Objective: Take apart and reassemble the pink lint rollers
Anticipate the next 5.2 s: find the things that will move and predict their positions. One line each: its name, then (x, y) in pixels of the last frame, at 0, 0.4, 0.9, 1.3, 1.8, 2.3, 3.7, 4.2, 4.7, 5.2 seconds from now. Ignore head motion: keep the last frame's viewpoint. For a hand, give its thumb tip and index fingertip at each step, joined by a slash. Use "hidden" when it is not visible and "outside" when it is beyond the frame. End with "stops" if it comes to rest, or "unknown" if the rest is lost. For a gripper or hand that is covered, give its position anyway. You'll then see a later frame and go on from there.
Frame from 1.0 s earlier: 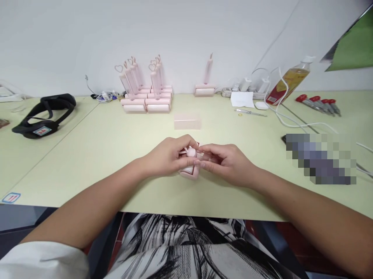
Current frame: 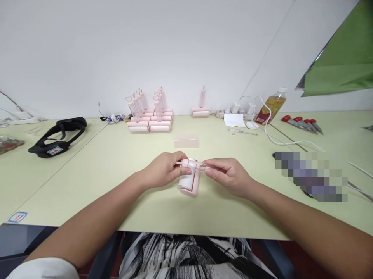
clear lint roller handle: (199, 166) (199, 168) (202, 180) (205, 183) (205, 165) (207, 158) (205, 190) (208, 181) (202, 163) (201, 182)
pink handle cap with heart loop: (184, 163) (186, 165) (190, 176) (198, 182) (184, 160) (180, 153) (199, 188) (200, 179) (187, 158) (180, 169)
left hand: (191, 170)/(186, 167) (193, 173)/(189, 170) (199, 187)/(192, 178) (203, 191)/(195, 185) (193, 168)/(191, 165) (186, 157)/(185, 153) (197, 192)/(190, 192) (193, 181)/(193, 181) (186, 163)/(186, 157) (182, 166)/(186, 162)
right hand: (204, 171)/(197, 170) (204, 172)/(198, 172) (204, 186)/(201, 188) (198, 184)/(204, 195) (205, 165)/(200, 171) (206, 162)/(204, 157) (199, 192)/(205, 194) (198, 188)/(204, 188) (206, 165)/(203, 164) (215, 193)/(188, 171)

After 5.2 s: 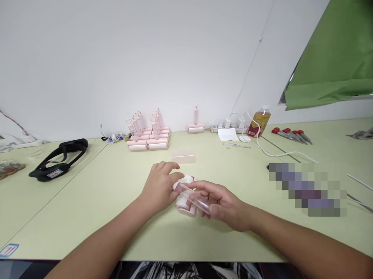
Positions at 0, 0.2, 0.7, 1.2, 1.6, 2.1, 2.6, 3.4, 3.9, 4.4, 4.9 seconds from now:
pink lint roller head with white roll: (186, 197) (186, 197) (186, 197) (191, 197) (195, 195) (202, 193) (200, 184) stops
clear lint roller handle: (197, 201) (196, 187) (193, 190) (189, 187) (190, 188) (191, 193) (191, 193) (192, 198) (194, 202) stops
left hand: (180, 183)/(184, 179) (176, 182)/(181, 177) (181, 190)/(190, 186) (181, 192)/(190, 188) (184, 196)/(190, 192) (190, 200)/(193, 197) (197, 203)/(196, 197) (197, 208)/(196, 201) (199, 213)/(200, 203) (198, 216)/(198, 208) (196, 213)/(198, 204)
right hand: (210, 211)/(185, 190) (206, 197)/(192, 185) (198, 201)/(188, 184) (201, 203)/(193, 199) (199, 199)/(199, 194) (200, 204)/(193, 186) (198, 190)/(195, 174) (198, 187)/(196, 173) (198, 188)/(195, 173) stops

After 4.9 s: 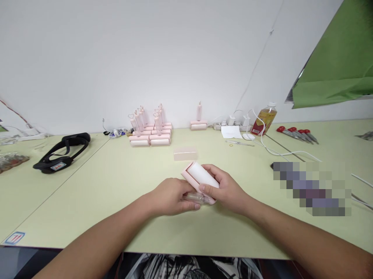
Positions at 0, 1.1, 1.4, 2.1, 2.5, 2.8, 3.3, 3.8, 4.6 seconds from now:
right hand: (199, 186)/(196, 171) (198, 190)/(195, 173) (199, 191)/(195, 175) stops

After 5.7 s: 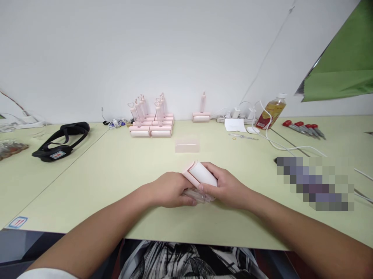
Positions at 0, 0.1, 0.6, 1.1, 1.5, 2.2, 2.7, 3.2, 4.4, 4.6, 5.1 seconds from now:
pink lint roller head with white roll: (199, 178) (199, 178) (199, 179) (199, 178) (199, 178) (199, 179) (199, 179) (200, 179) (204, 174) (203, 174) (211, 168)
clear lint roller handle: (196, 195) (196, 195) (196, 195) (196, 195) (196, 195) (196, 195) (196, 196) (196, 196) (195, 195) (195, 193) (198, 184)
left hand: (193, 205)/(198, 197) (193, 204)/(197, 198) (193, 205)/(197, 198) (194, 205)/(197, 198) (193, 205)/(197, 198) (193, 205)/(197, 198) (193, 205)/(199, 198) (194, 206)/(200, 198) (194, 204)/(196, 197) (195, 202)/(197, 196) (200, 192)/(205, 180)
right hand: (200, 187)/(194, 170) (200, 188)/(193, 169) (199, 188)/(194, 170) (199, 188)/(194, 171) (199, 188)/(194, 170) (199, 189)/(194, 171) (199, 189)/(194, 172) (199, 189)/(194, 172) (201, 180)/(198, 166) (202, 180)/(199, 167) (206, 168)/(207, 163)

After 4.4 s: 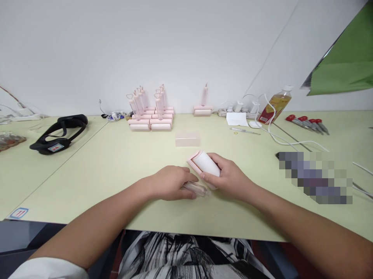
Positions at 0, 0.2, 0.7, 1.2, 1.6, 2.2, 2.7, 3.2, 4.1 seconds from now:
pink lint roller head with white roll: (204, 168) (204, 168) (211, 162) (217, 159) (218, 158) (214, 160) (211, 162) (208, 165) (214, 172)
clear lint roller handle: (195, 188) (195, 186) (198, 177) (199, 169) (199, 167) (194, 164) (192, 165) (192, 166) (195, 174)
left hand: (194, 197)/(195, 190) (195, 195)/(197, 189) (200, 185)/(206, 174) (196, 175)/(201, 171) (195, 173)/(203, 165) (194, 170)/(196, 161) (193, 172)/(195, 163) (192, 174)/(198, 164) (197, 181)/(200, 174)
right hand: (202, 174)/(199, 160) (202, 174)/(199, 161) (207, 162)/(208, 157) (215, 159)/(213, 155) (216, 156)/(213, 154) (209, 159)/(210, 154) (220, 150)/(204, 148) (217, 156)/(202, 151) (190, 150)/(189, 136)

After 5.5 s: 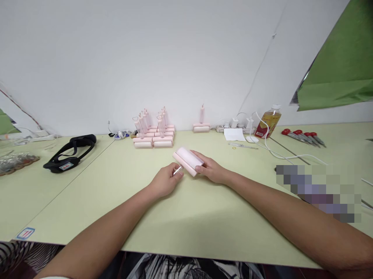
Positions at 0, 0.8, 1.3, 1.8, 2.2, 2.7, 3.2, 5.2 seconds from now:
pink lint roller head with white roll: (188, 162) (203, 147) (203, 136) (203, 134) (202, 130) stops
clear lint roller handle: (177, 170) (205, 132) (207, 122) (209, 133) (207, 124) (204, 116) stops
pink handle cap with heart loop: hidden (207, 119) (208, 113) (213, 132) (209, 118) (204, 107) stops
translucent pink roller cover: (191, 158) (202, 151) (202, 139) (200, 138) (198, 134) (199, 133) (203, 133) (203, 133)
pink lint roller with heart loop: (163, 139) (163, 139) (163, 139) (163, 139) (163, 139) (163, 139) (163, 139) (199, 171)
left hand: (183, 172)/(182, 173) (194, 185)/(194, 180) (195, 187)/(195, 184) (194, 188)/(195, 185) (194, 191)/(195, 187) (194, 190)/(196, 187) (195, 192)/(197, 187) (197, 177)/(191, 169)
right hand: (194, 168)/(189, 152) (208, 146)/(208, 145) (210, 136)/(210, 136) (203, 142)/(202, 141) (202, 135)/(203, 134) (201, 136)/(202, 133) (176, 145)/(173, 138) (201, 168)/(191, 166)

